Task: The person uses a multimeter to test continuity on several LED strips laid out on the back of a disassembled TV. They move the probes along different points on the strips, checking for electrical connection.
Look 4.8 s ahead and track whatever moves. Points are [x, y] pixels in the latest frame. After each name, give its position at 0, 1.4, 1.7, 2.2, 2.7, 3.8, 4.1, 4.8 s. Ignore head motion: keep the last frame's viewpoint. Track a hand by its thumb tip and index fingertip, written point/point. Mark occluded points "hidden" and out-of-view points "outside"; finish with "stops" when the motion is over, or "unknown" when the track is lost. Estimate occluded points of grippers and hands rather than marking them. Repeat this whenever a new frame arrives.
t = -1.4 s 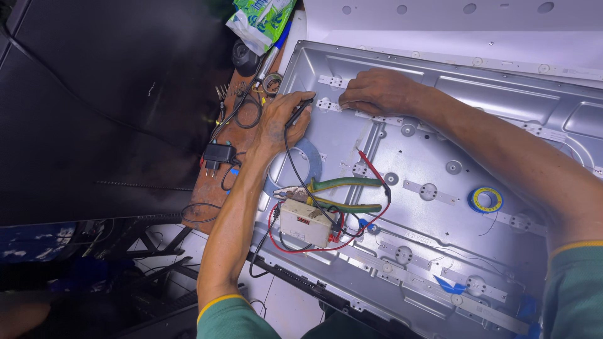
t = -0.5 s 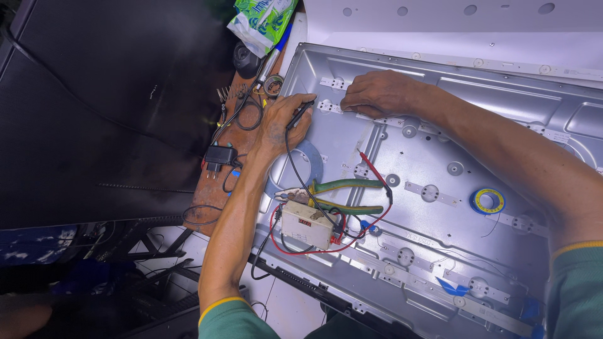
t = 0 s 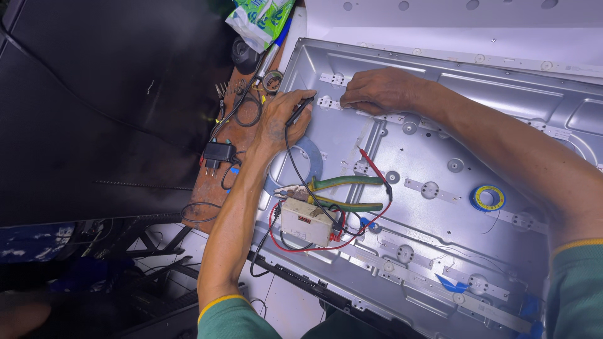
black test probe: [299, 110] [308, 122] stops
red test probe: [371, 163] [371, 163] [371, 163] [369, 164] [377, 164] [368, 112] [365, 109] [362, 109]
left hand: [309, 106]/[316, 94] [318, 116]/[326, 106] [322, 123]/[330, 112] stops
right hand: [349, 104]/[341, 104] [362, 123]/[355, 120] [374, 160]/[366, 154] [387, 174]/[368, 171] [392, 176]/[384, 173] [357, 112]/[349, 107] [358, 108]/[350, 103] [352, 110]/[347, 105]

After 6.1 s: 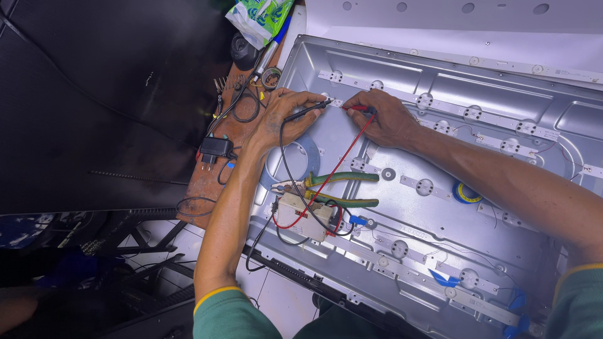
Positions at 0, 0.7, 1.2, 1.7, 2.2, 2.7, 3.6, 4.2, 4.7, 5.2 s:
black test probe: [307, 110] [310, 112] [302, 100] [319, 106] [304, 87] [309, 92] stops
left hand: [316, 111]/[325, 102] [320, 113]/[329, 103] [314, 102]/[322, 89] [310, 102]/[319, 91] [314, 95]/[317, 84] [313, 96]/[319, 89] stops

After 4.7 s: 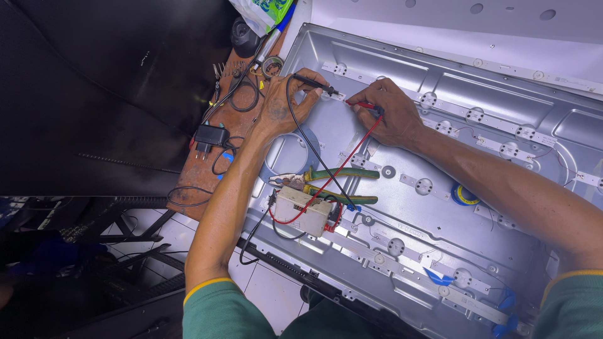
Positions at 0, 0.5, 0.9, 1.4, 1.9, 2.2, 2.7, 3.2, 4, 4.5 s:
black test probe: [315, 83] [315, 83] [315, 83] [314, 86] [315, 87] [316, 89] [315, 88] [320, 88] [334, 93] [334, 93]
red test probe: [366, 105] [364, 106] [364, 106] [407, 112] [460, 112] [401, 131] [371, 142] [416, 129] [424, 123] [424, 120]
left hand: [321, 88]/[327, 84] [320, 88]/[326, 84] [321, 89]/[327, 84] [318, 91]/[325, 86] [319, 94]/[326, 88] [320, 95]/[327, 89] [320, 93]/[325, 88] [326, 93]/[331, 89] [340, 99]/[347, 93] [339, 97]/[347, 94]
right hand: [357, 106]/[351, 103] [357, 107]/[351, 105] [356, 106]/[350, 104] [397, 113]/[391, 105] [442, 111]/[438, 102] [399, 134]/[386, 121] [370, 152]/[356, 140] [409, 127]/[402, 117] [416, 122]/[410, 118] [419, 118]/[413, 113]

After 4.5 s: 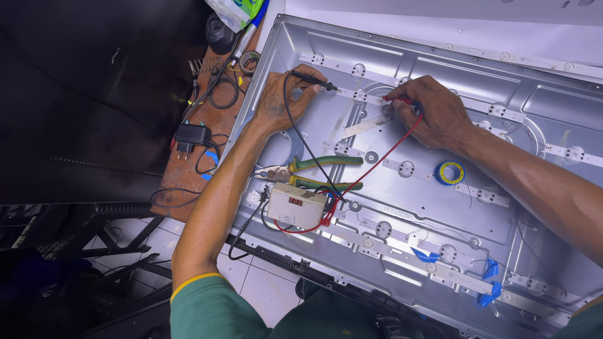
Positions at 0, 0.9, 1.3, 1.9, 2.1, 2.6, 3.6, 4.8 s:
black test probe: [314, 80] [312, 80] [310, 78] [311, 85] [315, 88] [316, 100] [361, 111] [342, 87]
red test probe: [402, 102] [401, 104] [390, 86] [348, 75] [333, 75] [334, 83] [296, 73] [301, 82]
left hand: [319, 84]/[326, 80] [319, 84]/[324, 80] [316, 83]/[322, 78] [316, 91]/[320, 84] [324, 96]/[328, 84] [328, 106]/[330, 79] [296, 69]/[302, 74] [301, 83]/[305, 80]
right hand: [397, 100]/[392, 95] [394, 103]/[390, 99] [383, 87]/[378, 84] [346, 81]/[342, 72] [331, 80]/[320, 75] [327, 92]/[330, 84] [372, 105]/[352, 103] [343, 90]/[336, 81]

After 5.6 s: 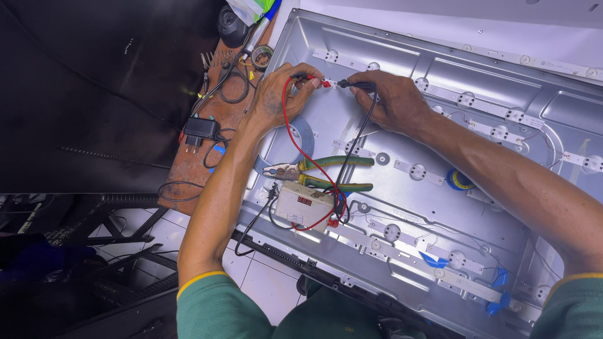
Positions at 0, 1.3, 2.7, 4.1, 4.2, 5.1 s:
black test probe: [357, 85] [357, 85] [357, 90] [356, 91] [356, 91] [385, 95]
right hand: [356, 87]/[351, 78] [355, 86]/[351, 77] [356, 96]/[352, 84] [357, 99]/[351, 86] [357, 98]/[351, 86] [383, 103]/[378, 91]

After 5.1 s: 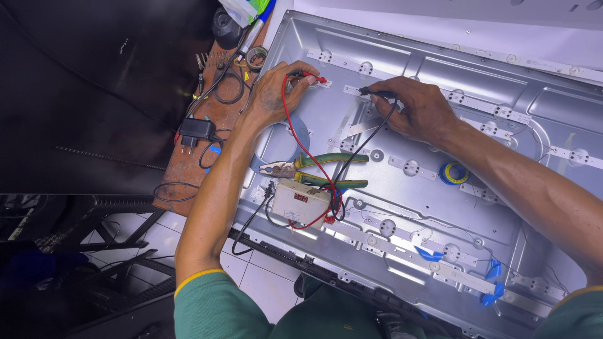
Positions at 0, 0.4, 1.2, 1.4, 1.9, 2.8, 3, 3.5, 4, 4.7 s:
black test probe: [378, 92] [360, 84] [380, 91] [397, 104] [411, 115] stops
red test probe: [311, 76] [310, 79] [308, 73] [309, 72] [335, 89] [332, 88] [331, 88] [331, 89] [308, 80] [311, 82]
left hand: [314, 78]/[316, 78] [312, 78]/[316, 75] [309, 74]/[313, 73] [311, 73]/[314, 72] [331, 93]/[341, 88] [327, 90]/[337, 87] [327, 89]/[338, 86] [326, 90]/[336, 88] [303, 78]/[312, 79] [306, 80]/[316, 80]
right hand: [376, 100]/[371, 88] [360, 88]/[355, 77] [378, 97]/[372, 86] [394, 107]/[389, 101] [405, 116]/[401, 110] stops

